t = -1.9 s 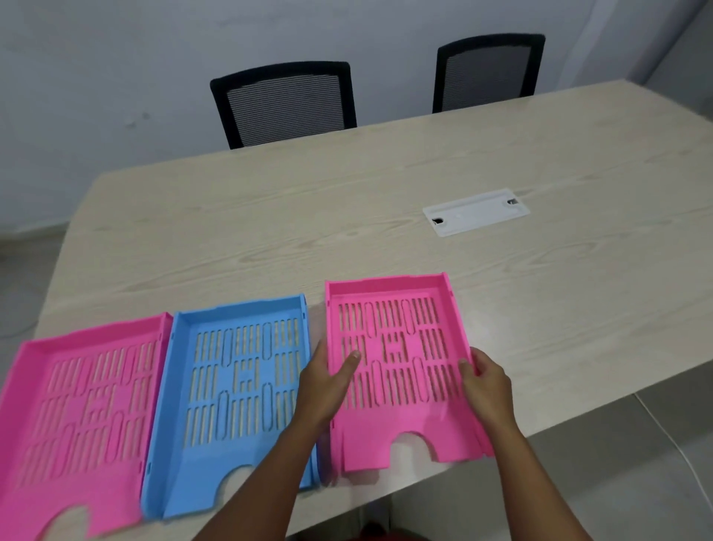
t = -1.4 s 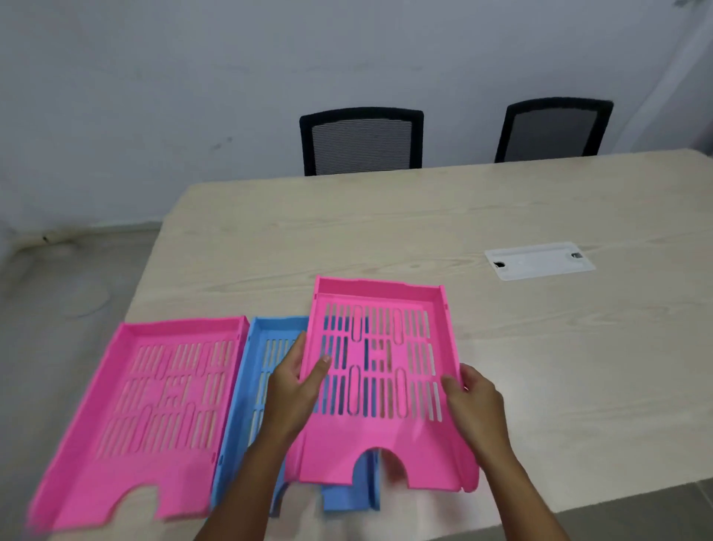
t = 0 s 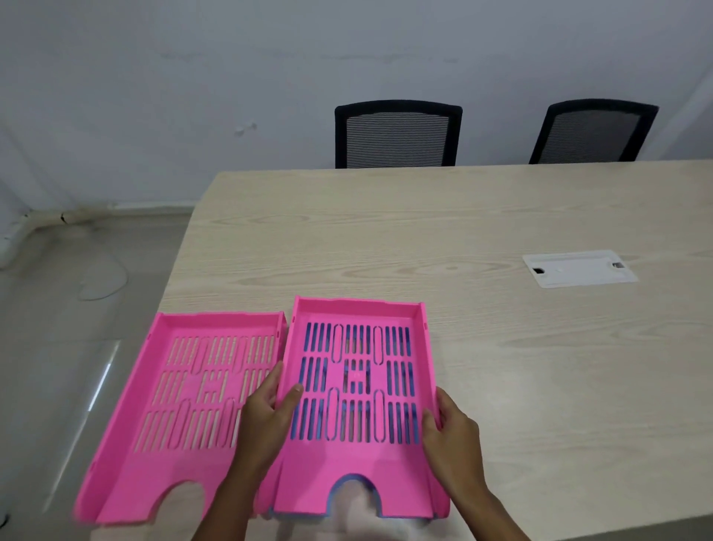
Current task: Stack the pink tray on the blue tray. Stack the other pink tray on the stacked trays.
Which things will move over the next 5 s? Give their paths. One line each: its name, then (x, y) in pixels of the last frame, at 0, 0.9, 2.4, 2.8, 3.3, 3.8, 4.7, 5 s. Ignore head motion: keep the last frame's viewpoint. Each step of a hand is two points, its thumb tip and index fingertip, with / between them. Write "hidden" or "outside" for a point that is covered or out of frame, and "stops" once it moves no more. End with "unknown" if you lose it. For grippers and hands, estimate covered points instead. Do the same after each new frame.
pink slotted plastic tray: (358, 390) (400, 370) (408, 365) stops
blue slotted plastic tray: (356, 404) (399, 384) (404, 375) stops
pink slotted plastic tray: (203, 402) (203, 402) (205, 408) (214, 390) (320, 344) (414, 349) (409, 353) (408, 342)
left hand: (303, 386)/(281, 358) (340, 381)/(332, 366) (121, 440)/(104, 432) (110, 436)/(117, 417) (235, 381)/(233, 371) (350, 377)/(349, 371) (351, 360)/(347, 349) (346, 350)/(351, 338)
right hand: (430, 414)/(416, 406) (478, 372)/(459, 370) (256, 420)/(260, 407) (274, 383)/(272, 370) (397, 347)/(403, 321) (503, 365)/(499, 336) (497, 360)/(489, 336) (491, 342)/(479, 318)

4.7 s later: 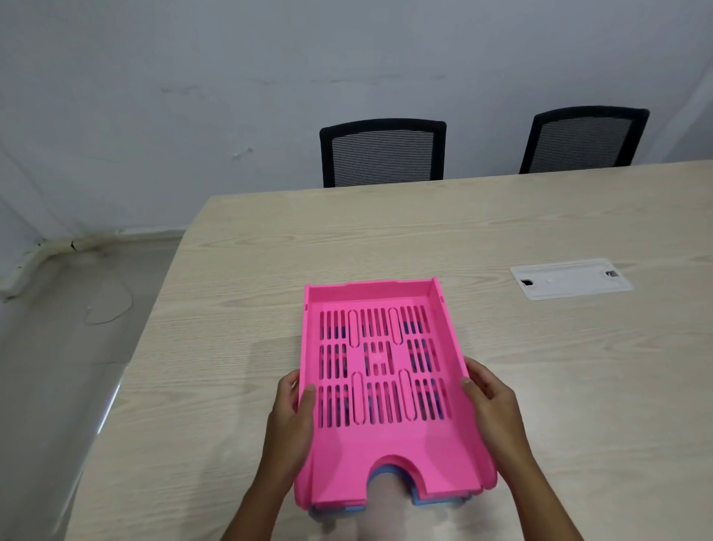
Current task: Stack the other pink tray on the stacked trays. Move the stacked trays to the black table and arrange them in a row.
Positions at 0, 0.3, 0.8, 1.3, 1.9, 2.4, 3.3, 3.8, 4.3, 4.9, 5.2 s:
pink slotted plastic tray: (381, 386) (381, 386) (381, 386) (382, 381) (351, 392) (205, 467) outside outside outside outside outside
blue slotted plastic tray: (381, 397) (381, 397) (381, 397) (382, 392) (355, 401) (220, 468) outside outside outside outside outside
pink slotted plastic tray: (380, 374) (379, 363) (380, 369) (381, 370) (347, 382) (186, 465) outside outside outside outside hidden
left hand: (312, 384)/(311, 372) (307, 374)/(316, 360) (306, 382)/(313, 368) (329, 386)/(324, 379) (294, 419)/(292, 404) outside/(118, 522) outside unknown
right hand: (465, 381)/(457, 355) (458, 361)/(446, 336) (461, 371)/(447, 349) (455, 364)/(429, 380) (415, 366)/(398, 382) (252, 414)/(244, 435) outside outside outside outside outside

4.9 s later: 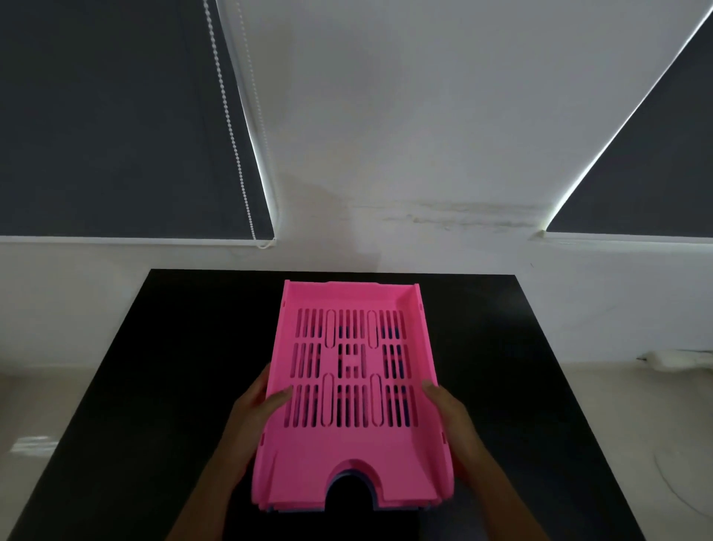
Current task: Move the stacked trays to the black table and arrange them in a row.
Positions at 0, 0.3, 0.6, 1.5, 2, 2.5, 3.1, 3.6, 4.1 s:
pink slotted plastic tray: (351, 386) (354, 387) (354, 387) (354, 387) (354, 387) (354, 387) (354, 387) (341, 383) (212, 382)
pink slotted plastic tray: (351, 376) (353, 374) (386, 357) (500, 379) (496, 389) stops
left hand: (299, 392)/(286, 359) (302, 379)/(297, 353) (342, 359)/(327, 334) (496, 374)/(452, 349) (479, 391)/(445, 369) (468, 378)/(448, 347) (293, 372)/(283, 346) (279, 378)/(285, 366) (122, 376)/(138, 367)
right hand: (420, 384)/(410, 383) (420, 378)/(412, 359) (466, 354)/(449, 341) (583, 375)/(567, 361) (579, 387)/(562, 376) (571, 372)/(557, 360) (437, 380)/(434, 364) (412, 383)/(413, 366) (267, 389)/(261, 366)

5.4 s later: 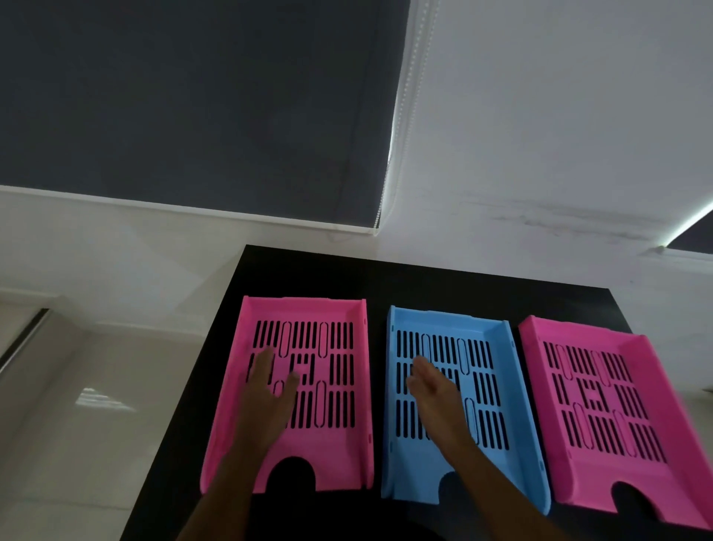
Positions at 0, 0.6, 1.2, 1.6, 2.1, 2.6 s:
pink slotted plastic tray: (300, 382) (300, 382) (316, 381) (317, 382) (321, 371) (327, 341)
blue slotted plastic tray: (449, 396) (449, 396) (458, 396) (458, 396) (459, 382) (456, 353)
pink slotted plastic tray: (598, 407) (598, 407) (588, 408) (585, 404) (581, 394) (574, 368)
left hand: (298, 373)/(273, 343) (400, 408)/(369, 366) (402, 412)/(384, 378) (403, 411)/(384, 376) (406, 395)/(389, 362) (404, 359)/(391, 331)
right hand: (412, 381)/(415, 361) (524, 417)/(545, 411) (538, 428)/(535, 414) (539, 426)/(533, 422) (537, 411)/(532, 406) (529, 379)/(525, 376)

